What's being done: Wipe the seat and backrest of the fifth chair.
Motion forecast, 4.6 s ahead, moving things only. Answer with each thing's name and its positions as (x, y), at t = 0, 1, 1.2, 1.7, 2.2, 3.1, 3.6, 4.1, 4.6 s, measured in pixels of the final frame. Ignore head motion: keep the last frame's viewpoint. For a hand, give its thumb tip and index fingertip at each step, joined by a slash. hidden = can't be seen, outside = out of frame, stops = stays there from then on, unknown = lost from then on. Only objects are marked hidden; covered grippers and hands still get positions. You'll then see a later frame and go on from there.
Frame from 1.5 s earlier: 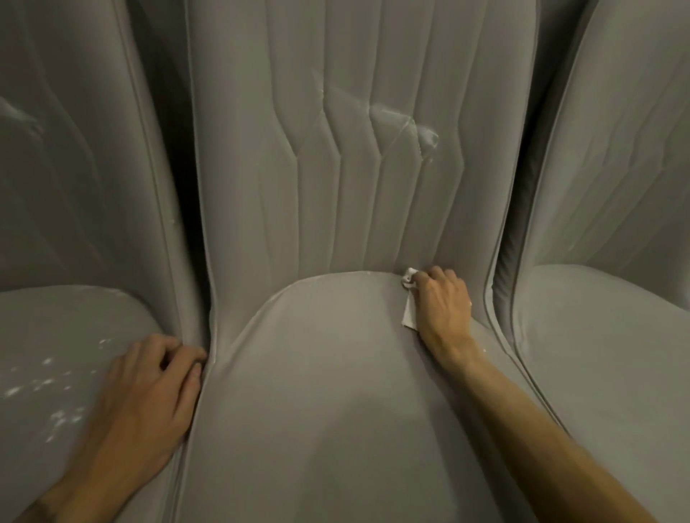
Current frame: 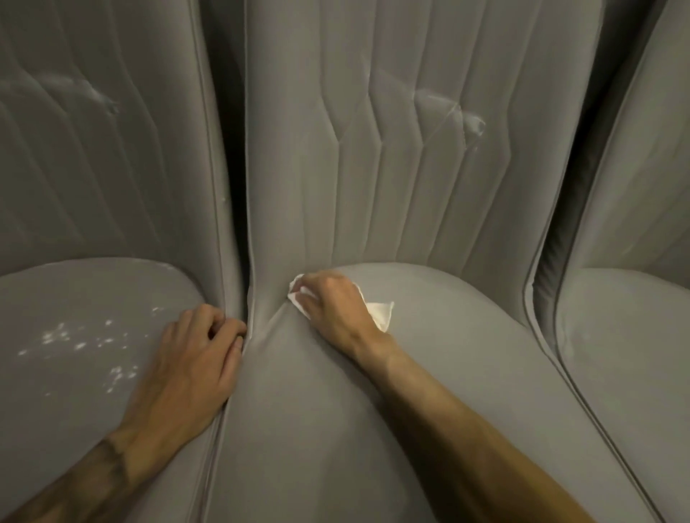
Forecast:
white cleaning wipe: (361, 305) (296, 323) (265, 361) (256, 322) (391, 100) (489, 35) (459, 116) (442, 149) (428, 201)
left hand: (236, 339)/(235, 338) (231, 341)/(235, 338) (216, 337)/(227, 335) (214, 314)/(226, 312) (294, 121)/(276, 78) (294, 98)/(270, 55) stops
right hand: (297, 296)/(292, 297) (290, 296)/(287, 302) (259, 335)/(253, 340) (267, 298)/(266, 298) (415, 86)/(415, 82) (502, 21)/(509, 13) (468, 112)/(468, 98) (447, 144)/(446, 127) (438, 203)/(435, 180)

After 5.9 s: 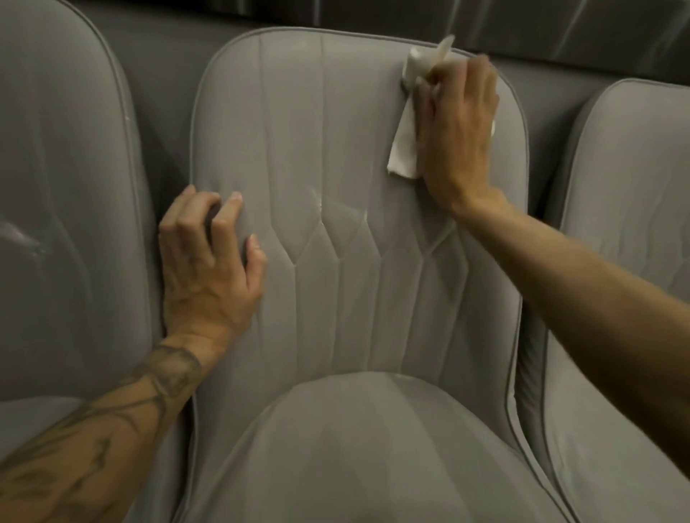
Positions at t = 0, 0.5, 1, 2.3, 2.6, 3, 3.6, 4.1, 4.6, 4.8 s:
white cleaning wipe: (410, 119) (382, 126) (389, 92) (347, 168) (311, 242) (289, 170) (280, 232) (283, 225) (283, 284) (282, 109)
left hand: (243, 233)/(223, 197) (244, 232)/(225, 196) (245, 232)/(224, 195) (243, 231)/(224, 194) (242, 231)/(224, 194) (243, 231)/(225, 195) (238, 232)/(225, 195) (236, 236)/(228, 202) (230, 238)/(228, 204) (230, 237)/(228, 205)
right hand: (425, 84)/(436, 88) (391, 98)/(401, 99) (405, 54)/(418, 58) (351, 144)/(360, 146) (316, 222)/(324, 217) (295, 148)/(307, 147) (281, 218)/(292, 210) (282, 207)/(295, 199) (282, 269)/(288, 256) (297, 78)/(310, 81)

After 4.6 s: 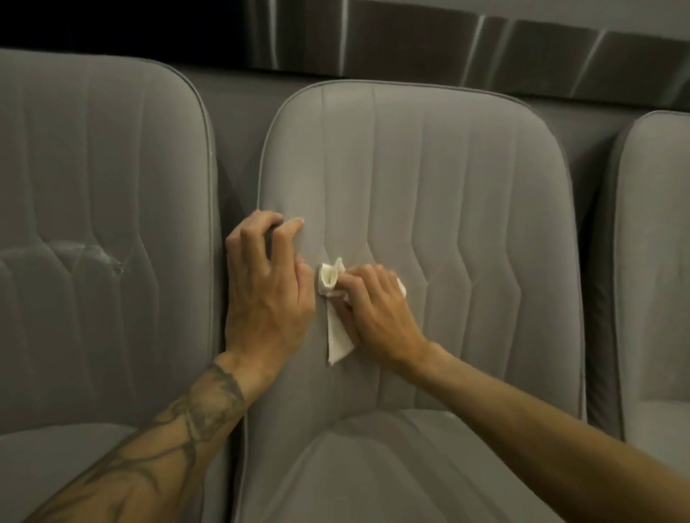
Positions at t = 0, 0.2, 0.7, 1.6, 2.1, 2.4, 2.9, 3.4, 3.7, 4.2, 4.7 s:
white cleaning wipe: (335, 305) (341, 143) (285, 135) (275, 325) (297, 313) (283, 355) (292, 372) (277, 435) (356, 460) (394, 438) (310, 468)
left hand: (290, 257)/(290, 226) (289, 256)/(290, 226) (246, 265)/(244, 239) (245, 263)/(242, 251) (245, 264)/(241, 254) (245, 263)/(240, 251) (244, 264)/(240, 253) (244, 264)/(239, 253) (250, 286)/(238, 258) (287, 400)/(260, 336) (295, 406)/(268, 333)
right hand: (334, 289)/(340, 277) (356, 115)/(365, 119) (285, 105)/(300, 104) (272, 307)/(283, 295) (300, 297)/(306, 286) (282, 336)/(288, 319) (293, 354)/(297, 341) (288, 404)/(290, 405) (365, 446)/(369, 441) (409, 412)/(415, 410) (329, 434)/(331, 433)

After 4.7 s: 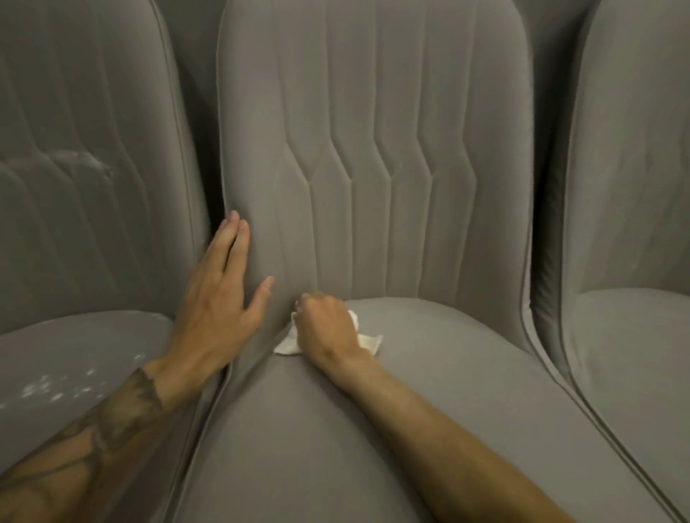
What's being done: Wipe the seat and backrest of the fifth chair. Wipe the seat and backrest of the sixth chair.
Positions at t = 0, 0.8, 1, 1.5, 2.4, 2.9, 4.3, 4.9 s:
white cleaning wipe: (293, 338) (304, 342) (241, 384) (181, 465) (162, 511) (129, 517) (127, 374) (129, 350)
left hand: (268, 279)/(240, 222) (220, 337)/(223, 286) (175, 383)/(187, 348) (168, 381)/(185, 341) (166, 391)/(190, 349) (147, 382)/(176, 345) outside outside
right hand: (307, 312)/(311, 314) (318, 315)/(323, 317) (260, 345)/(269, 347) (196, 411)/(208, 411) (161, 485)/(182, 494) (152, 461)/(160, 467) (129, 370)/(147, 372) (125, 344)/(153, 343)

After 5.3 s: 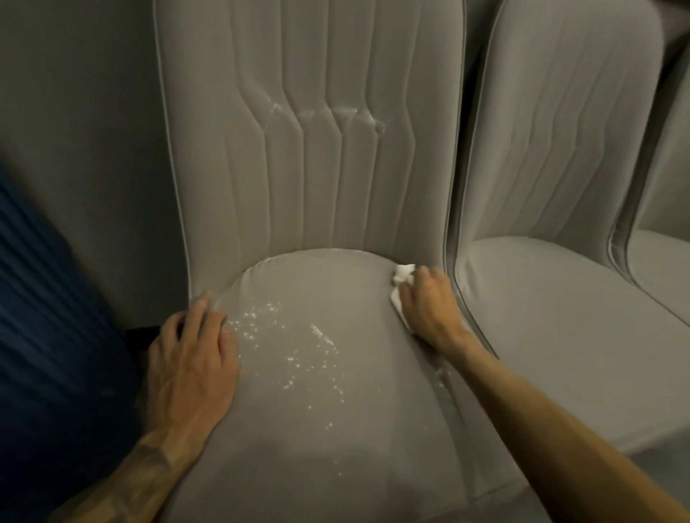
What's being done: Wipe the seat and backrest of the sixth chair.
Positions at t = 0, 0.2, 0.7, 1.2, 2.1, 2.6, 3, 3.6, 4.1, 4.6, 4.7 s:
white cleaning wipe: (401, 291) (339, 282) (325, 280) (263, 302) (239, 340) (238, 331) (252, 331) (213, 347) (181, 399) (220, 388) (293, 342)
left hand: (227, 326)/(224, 328) (222, 324)/(225, 325) (228, 325)/(227, 320) (226, 327)/(223, 311) (210, 291)/(220, 263) (207, 291)/(219, 264) (206, 289)/(221, 265) (208, 290)/(220, 267) (208, 291)/(218, 267) (210, 296)/(218, 266) (212, 297)/(219, 268)
right hand: (409, 283)/(418, 285) (346, 282)/(350, 280) (329, 274)/(333, 272) (267, 302)/(276, 303) (233, 330)/(245, 327) (231, 318)/(244, 314) (245, 317)/(257, 315) (213, 343)/(222, 342) (183, 403)/(192, 401) (220, 380)/(231, 375) (295, 340)/(297, 340)

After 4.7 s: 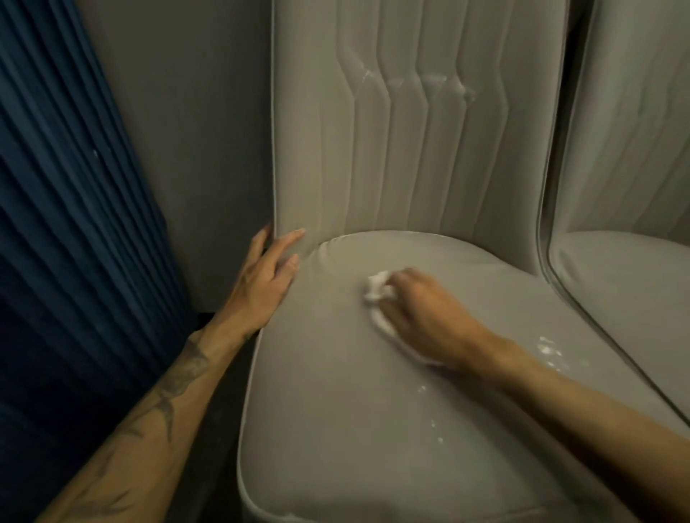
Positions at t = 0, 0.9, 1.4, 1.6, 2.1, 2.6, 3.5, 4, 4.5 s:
white cleaning wipe: (378, 303) (439, 292) (481, 287) (449, 302) (468, 320) (515, 337) (529, 342) (557, 365) (533, 343)
left hand: (295, 259)/(303, 232) (311, 266)/(303, 244) (305, 266)/(304, 247) (305, 267)/(303, 247) (308, 265)/(312, 248) (299, 267)/(297, 251) (290, 263)/(292, 250) (302, 266)/(302, 250) (307, 265)/(314, 251)
right hand: (381, 301)/(383, 301) (438, 281)/(444, 281) (477, 274)/(483, 275) (446, 293)/(449, 293) (468, 314)/(472, 312) (513, 328)/(511, 324) (523, 329)/(525, 328) (551, 355)/(553, 354) (528, 328)/(544, 338)

